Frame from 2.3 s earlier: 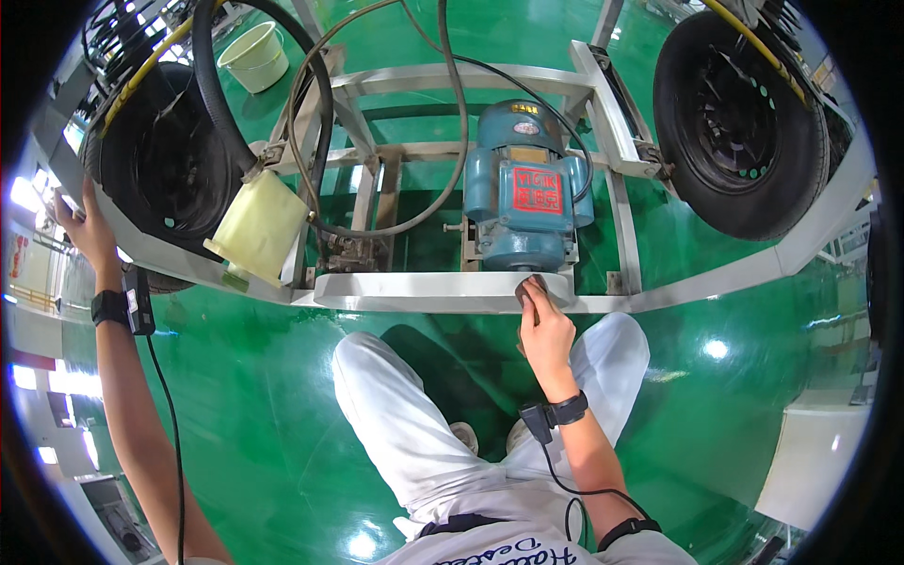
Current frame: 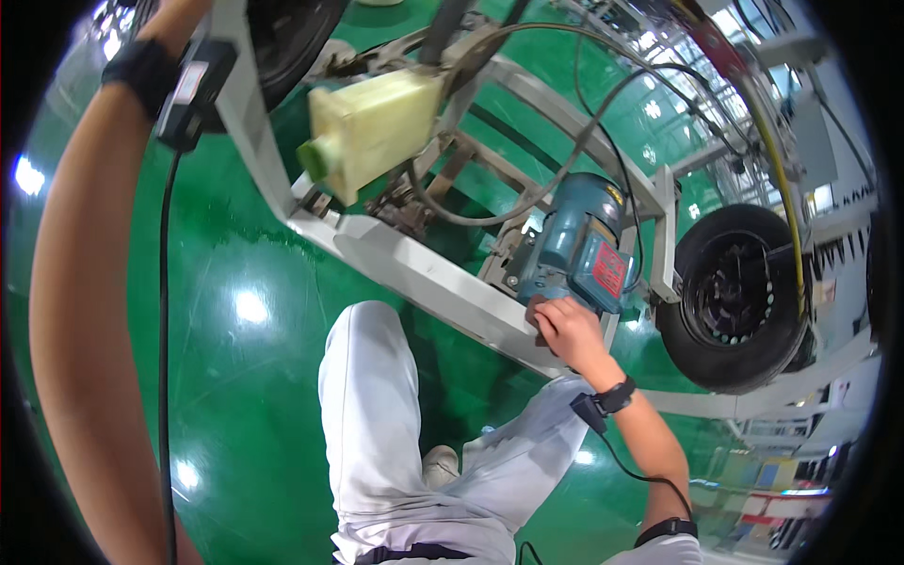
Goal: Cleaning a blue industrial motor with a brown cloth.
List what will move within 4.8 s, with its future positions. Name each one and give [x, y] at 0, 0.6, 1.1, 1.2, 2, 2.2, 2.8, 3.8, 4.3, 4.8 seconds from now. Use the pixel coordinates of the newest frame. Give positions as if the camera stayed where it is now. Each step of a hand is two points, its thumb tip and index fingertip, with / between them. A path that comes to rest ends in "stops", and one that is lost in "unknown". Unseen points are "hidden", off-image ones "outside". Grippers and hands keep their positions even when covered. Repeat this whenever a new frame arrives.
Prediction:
brown cloth: [538, 316] [607, 241] [485, 284] [497, 288] [541, 201] [560, 193] [556, 210] [513, 232] [518, 234] [539, 229]
right hand: [540, 315]/[541, 308] [619, 201]/[621, 199] [500, 253]/[507, 248] [511, 259]/[516, 252] [641, 299]/[638, 290] [646, 309]/[644, 300] [629, 296]/[627, 291] [612, 299]/[611, 295] [614, 306]/[613, 302] [614, 311]/[613, 307]

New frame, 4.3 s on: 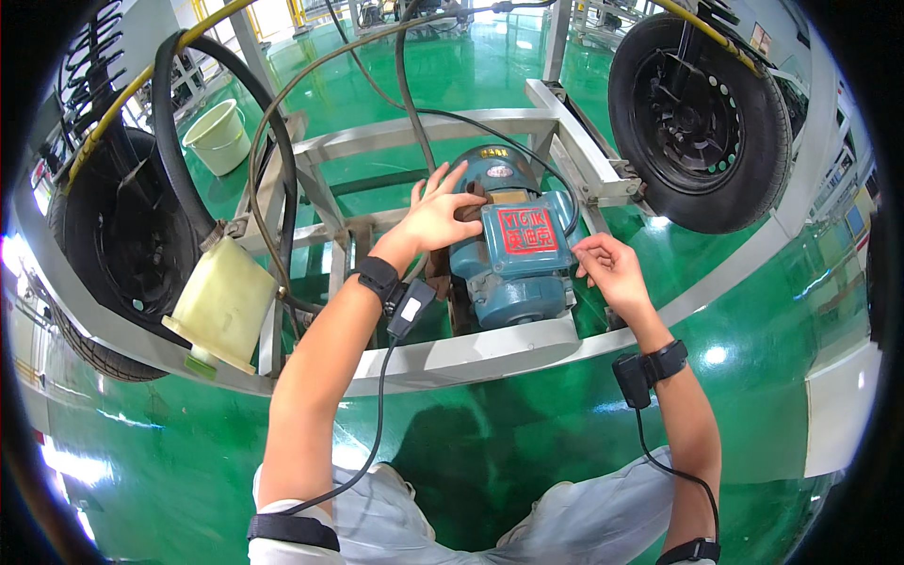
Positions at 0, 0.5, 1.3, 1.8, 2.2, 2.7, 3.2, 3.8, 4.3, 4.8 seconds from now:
brown cloth: [439, 266] [450, 246] [465, 235] [462, 216] [474, 309] [407, 226] [441, 222] [474, 207] [474, 221] [471, 226]
left hand: [475, 225]/[480, 198] [468, 221]/[471, 193] [479, 237]/[477, 212] [471, 251]/[477, 245] [453, 309]/[464, 298] [393, 227]/[394, 223] [429, 222]/[440, 219] [465, 204]/[463, 198] [475, 235]/[481, 224] [470, 223]/[471, 216]
right hand: [577, 251]/[574, 247] [583, 254]/[580, 251] [592, 255]/[588, 252] [585, 249]/[582, 247] [586, 255]/[583, 253] [606, 256]/[605, 258] [600, 290]/[594, 298] [609, 293]/[600, 290] [599, 295]/[590, 293] [596, 298]/[589, 297]

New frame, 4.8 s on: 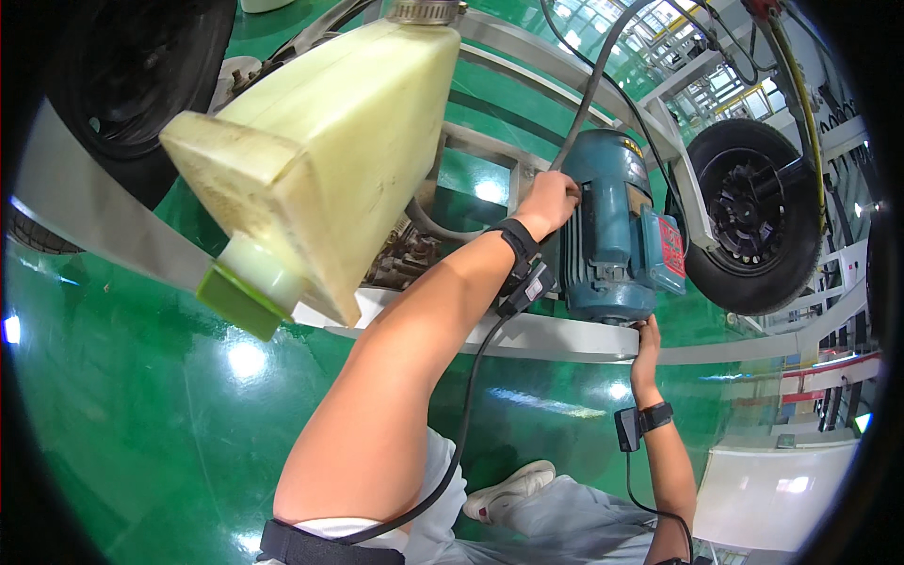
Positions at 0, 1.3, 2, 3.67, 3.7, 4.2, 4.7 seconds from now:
brown cloth: [572, 198] [544, 256] [540, 222] [522, 241] [527, 233] [544, 236] [541, 246]
left hand: [574, 195]/[575, 188] [576, 235]/[574, 226] [563, 195]/[555, 192] [550, 215]/[549, 217] [550, 203]/[547, 206] [568, 211]/[568, 220] [572, 225]/[561, 224]

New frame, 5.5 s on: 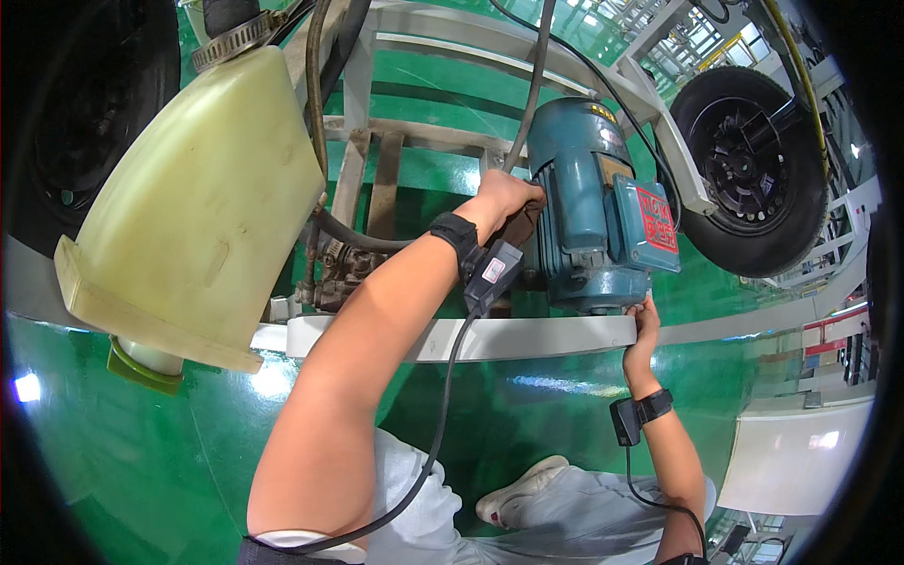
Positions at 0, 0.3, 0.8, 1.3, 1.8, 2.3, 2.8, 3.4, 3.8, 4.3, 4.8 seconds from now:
brown cloth: [523, 225] [524, 207] [520, 256] [519, 266] [530, 203] [527, 207] [524, 212] [520, 237] [523, 259] [520, 268] [532, 208]
left hand: [548, 191]/[535, 194] [538, 172]/[527, 176] [558, 238]/[543, 241] [529, 247]/[511, 235] [535, 180]/[531, 182] [534, 177]/[536, 178] [538, 183]/[536, 186] [539, 222]/[528, 220] [543, 253]/[535, 254] [526, 252]/[512, 256] [528, 178]/[523, 181]

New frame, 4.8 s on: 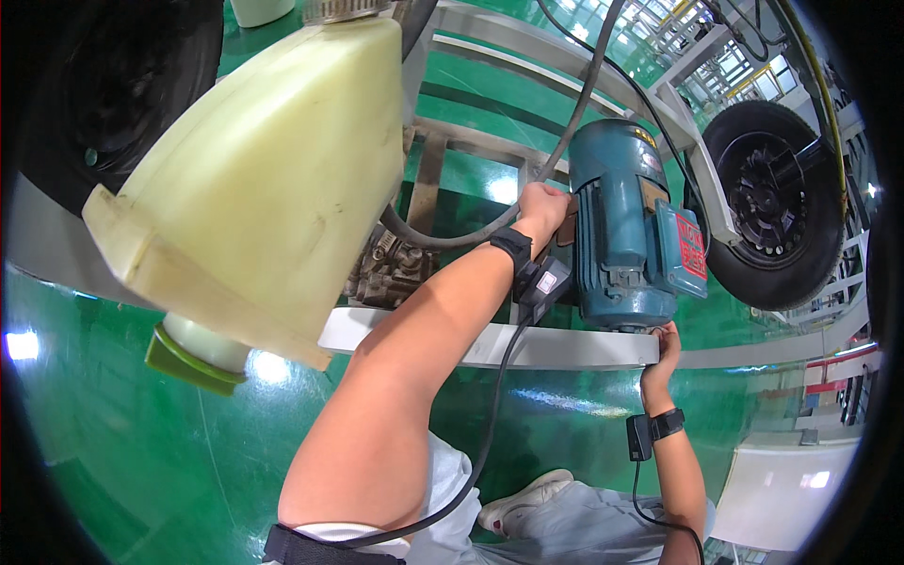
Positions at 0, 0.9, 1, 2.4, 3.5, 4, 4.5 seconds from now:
brown cloth: [566, 223] [554, 258] [555, 260] [563, 258] [524, 274] [602, 279] [604, 275]
left hand: [566, 193]/[561, 196] [577, 241]/[569, 241] [576, 246]/[569, 246] [581, 235]/[576, 236] [534, 245]/[534, 241] [596, 290]/[603, 280] [597, 291]/[612, 275]
right hand: [667, 325]/[657, 323] [669, 325]/[655, 322] [668, 324]/[655, 322] [642, 315]/[637, 312] [636, 312]/[636, 310] stops

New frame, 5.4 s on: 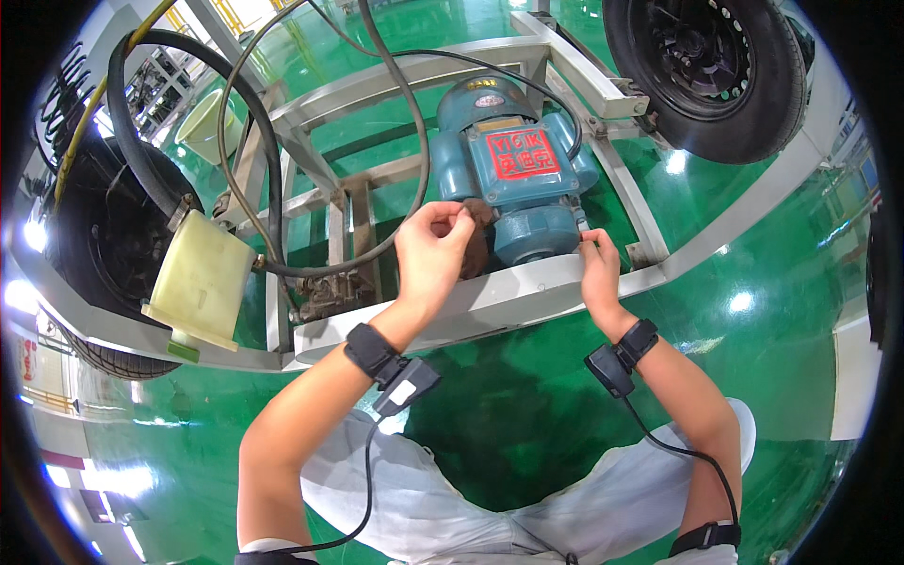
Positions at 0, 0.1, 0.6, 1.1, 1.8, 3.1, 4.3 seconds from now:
brown cloth: [476, 234] [490, 234] [485, 227] [479, 245] [493, 227] [457, 253] [471, 238]
left hand: [464, 209]/[464, 208] [486, 215]/[482, 207] [485, 231]/[485, 216] [479, 254]/[480, 242] [488, 239]/[494, 225] [447, 233]/[449, 221] [460, 231]/[467, 219]

